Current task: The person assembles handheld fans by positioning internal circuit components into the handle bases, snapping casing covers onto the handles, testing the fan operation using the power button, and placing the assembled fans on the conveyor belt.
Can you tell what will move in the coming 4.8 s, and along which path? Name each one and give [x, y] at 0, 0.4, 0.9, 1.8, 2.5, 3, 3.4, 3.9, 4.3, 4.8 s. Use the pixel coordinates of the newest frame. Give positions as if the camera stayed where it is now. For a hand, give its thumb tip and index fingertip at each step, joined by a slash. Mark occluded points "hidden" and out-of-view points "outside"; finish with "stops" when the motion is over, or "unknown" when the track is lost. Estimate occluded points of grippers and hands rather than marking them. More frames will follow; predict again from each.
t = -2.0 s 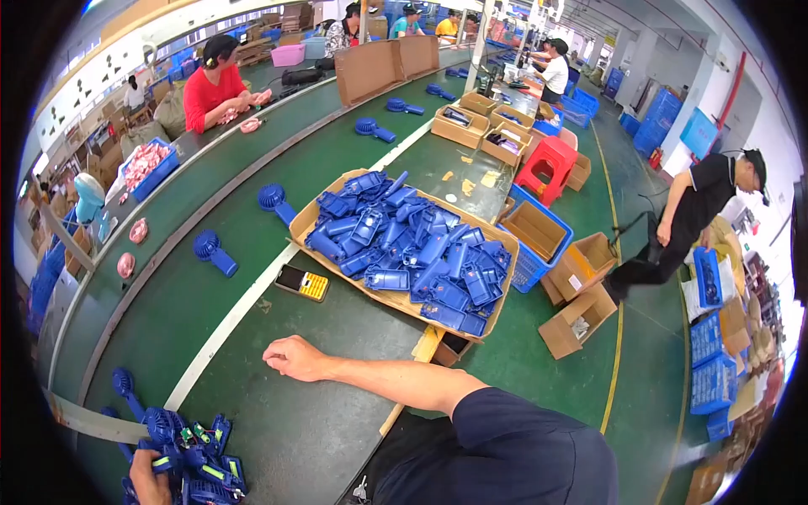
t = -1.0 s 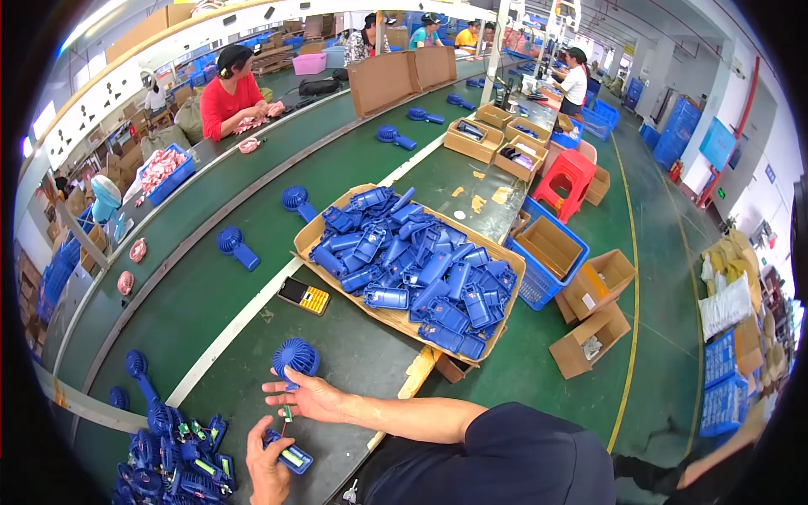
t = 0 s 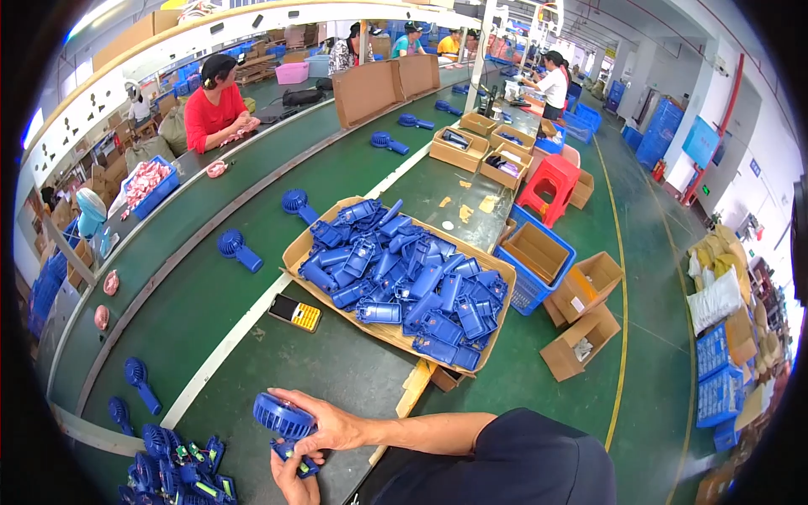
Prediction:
blue handheld fan with wired handle base: [288, 427] [295, 451] [306, 452] [309, 427] [304, 431] [300, 431] [298, 430] [300, 422] [302, 417] [302, 427]
left hand: [295, 449]/[291, 440] [279, 441]/[281, 427] [280, 437]/[287, 435] [321, 448]/[319, 436] [311, 445]/[328, 440] [304, 442]/[322, 435] [303, 440]/[316, 432] [314, 431]/[325, 430] [315, 425]/[328, 430] [313, 437]/[324, 431]
right hand: [297, 453]/[271, 394] [313, 467]/[278, 421] [320, 473]/[298, 430] [297, 426]/[299, 401] [293, 434]/[294, 409] [294, 412]/[291, 399] [332, 434]/[316, 428] [325, 430]/[315, 431] [332, 427]/[323, 429] [334, 440]/[322, 440]

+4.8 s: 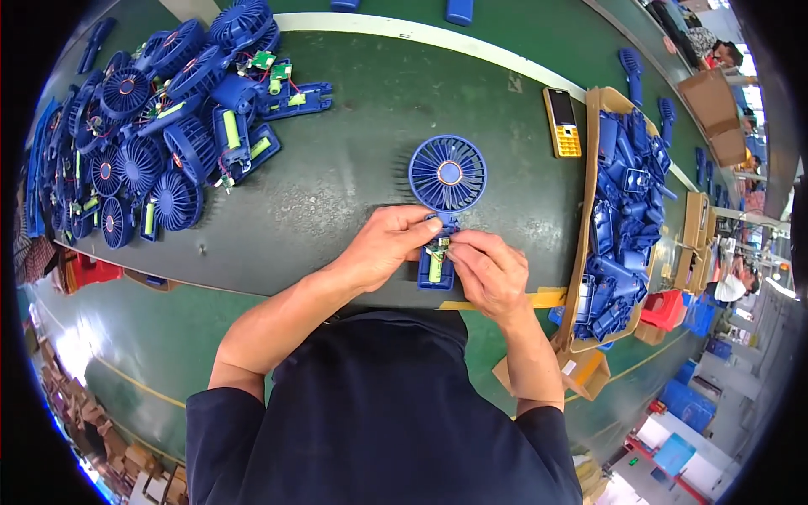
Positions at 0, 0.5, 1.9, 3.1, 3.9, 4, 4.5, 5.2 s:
blue handheld fan with wired handle base: [444, 202] [445, 205] [443, 210] [444, 208] [438, 193] [435, 191] [423, 191] [432, 209]
blue plastic handle cover: hidden hidden hidden hidden hidden hidden [595, 218] [491, 234]
left hand: [438, 223]/[450, 228] [433, 214]/[448, 230] [442, 227]/[449, 238] [440, 224]/[448, 236] [437, 216]/[450, 216] [433, 220]/[443, 219] [425, 210]/[438, 216] [433, 232]/[447, 231]
right hand: [453, 253]/[456, 246] [455, 244]/[457, 239] [455, 242]/[453, 237] [449, 233]/[446, 234] [448, 233]/[454, 222] [445, 232]/[451, 223] [592, 237]/[607, 215] [487, 245]/[513, 217]

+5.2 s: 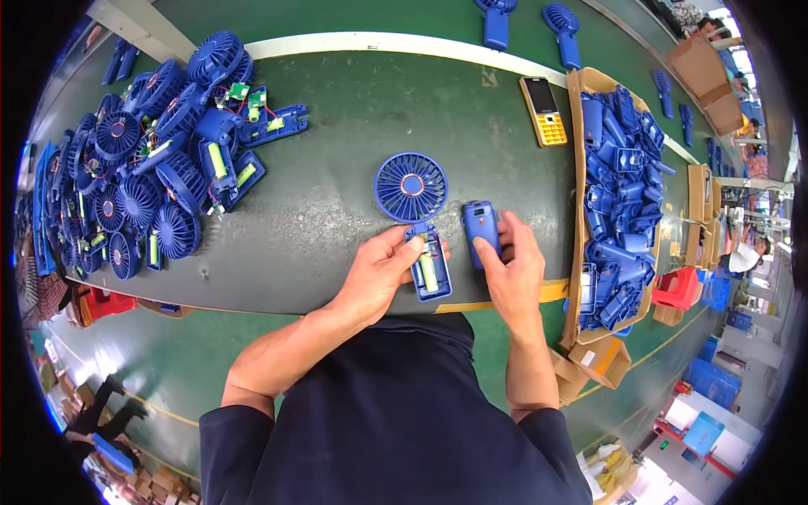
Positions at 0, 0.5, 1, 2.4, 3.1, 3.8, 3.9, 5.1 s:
blue handheld fan with wired handle base: [417, 215] [427, 206] [435, 204] [431, 215] [433, 216] [394, 208] [394, 208] [456, 8]
blue plastic handle cover: [481, 232] [496, 225] [461, 245] [441, 266] [444, 265] [425, 256] [426, 256] [463, 28]
left hand: [419, 238]/[435, 235] [410, 223]/[440, 219] [399, 216]/[442, 214] [422, 240]/[441, 234] [427, 241]/[445, 233] [389, 216]/[429, 213] [389, 216]/[429, 213] [437, 245]/[458, 231]
right hand: [477, 244]/[501, 213] [486, 238]/[507, 214] [445, 258]/[460, 226] [443, 265]/[440, 277] [450, 251]/[444, 267] [417, 286]/[426, 268] [417, 285]/[426, 268] [431, 125]/[427, 112]

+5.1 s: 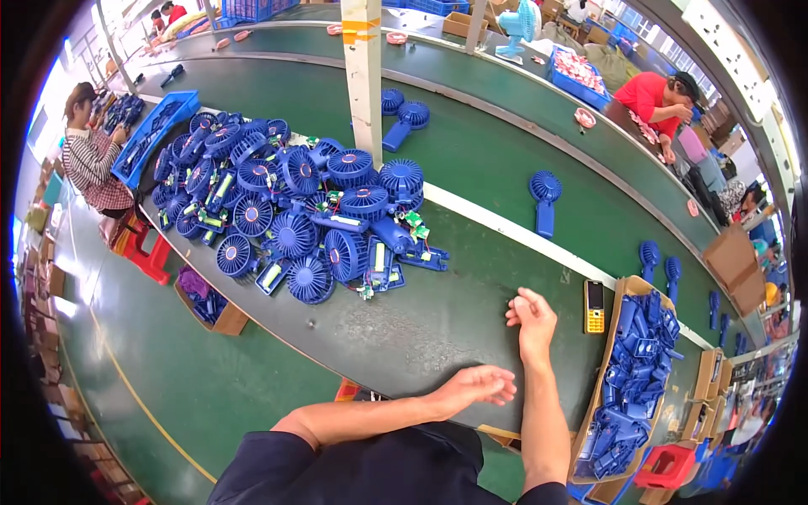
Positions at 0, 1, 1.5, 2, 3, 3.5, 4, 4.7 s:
blue handheld fan with wired handle base: [400, 181] [443, 173] [485, 258] [507, 342] [516, 356] [510, 386] [510, 375] [495, 373]
left hand: [498, 381]/[513, 377] [449, 201]/[439, 124] [503, 296]/[476, 184] [491, 369]/[509, 304] [479, 334]/[479, 332] [476, 382]/[485, 354] [481, 398]/[489, 376] [487, 388]/[489, 398]
right hand: [518, 299]/[518, 289] [501, 315]/[499, 307] [511, 313]/[506, 306] [543, 337]/[508, 311] [532, 370]/[529, 343] [496, 402]/[543, 373] [515, 370]/[530, 356] [493, 367]/[514, 341]

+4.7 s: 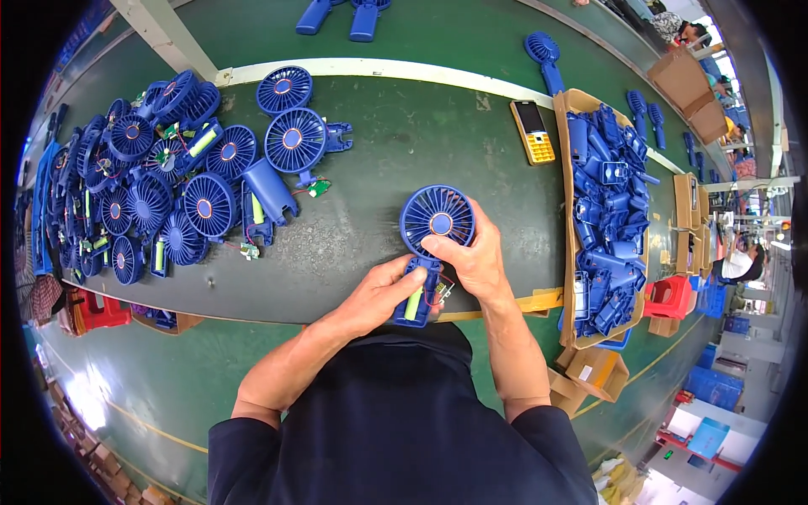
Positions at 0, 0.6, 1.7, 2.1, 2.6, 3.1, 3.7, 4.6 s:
blue handheld fan with wired handle base: [431, 247] [406, 235] [425, 246] stops
left hand: [427, 271]/[437, 280] [399, 245]/[423, 251] [415, 259]/[427, 273] [417, 257]/[431, 267] [417, 255]/[434, 265] [424, 261]/[435, 267] [415, 251]/[431, 265] [416, 251]/[434, 264]
right hand: [423, 242]/[441, 198] [451, 271]/[446, 252] [436, 285]/[436, 280] [442, 273]/[444, 266] [444, 273]/[445, 268] [442, 279]/[439, 272] [445, 275]/[445, 270] [450, 280]/[444, 272]

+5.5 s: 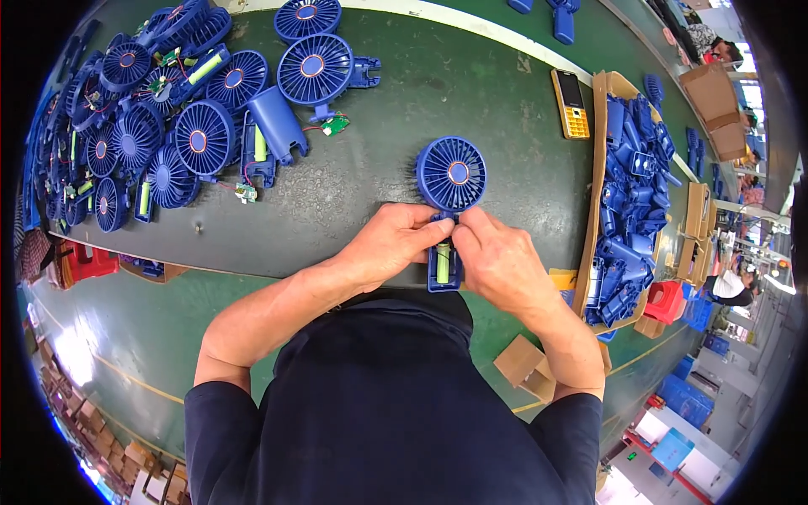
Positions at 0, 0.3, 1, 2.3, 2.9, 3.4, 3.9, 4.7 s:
blue handheld fan with wired handle base: [449, 205] [446, 203] [446, 208] [420, 177] [411, 171] [417, 174] [422, 178] [442, 189]
blue plastic handle cover: hidden hidden hidden hidden hidden [601, 196] [536, 225] [513, 206]
left hand: [447, 220]/[457, 229] [442, 218]/[453, 226] [445, 223]/[451, 228] [427, 205]/[438, 198] [418, 203]/[428, 199] [420, 194]/[433, 194] [427, 196]/[440, 197] [420, 194]/[463, 200]
right hand: [466, 251]/[468, 243] [474, 224]/[472, 217] [453, 231]/[448, 224] [423, 227]/[459, 193] [427, 224]/[445, 189] [608, 213]/[612, 188] [543, 239]/[547, 214] [506, 219]/[530, 198]

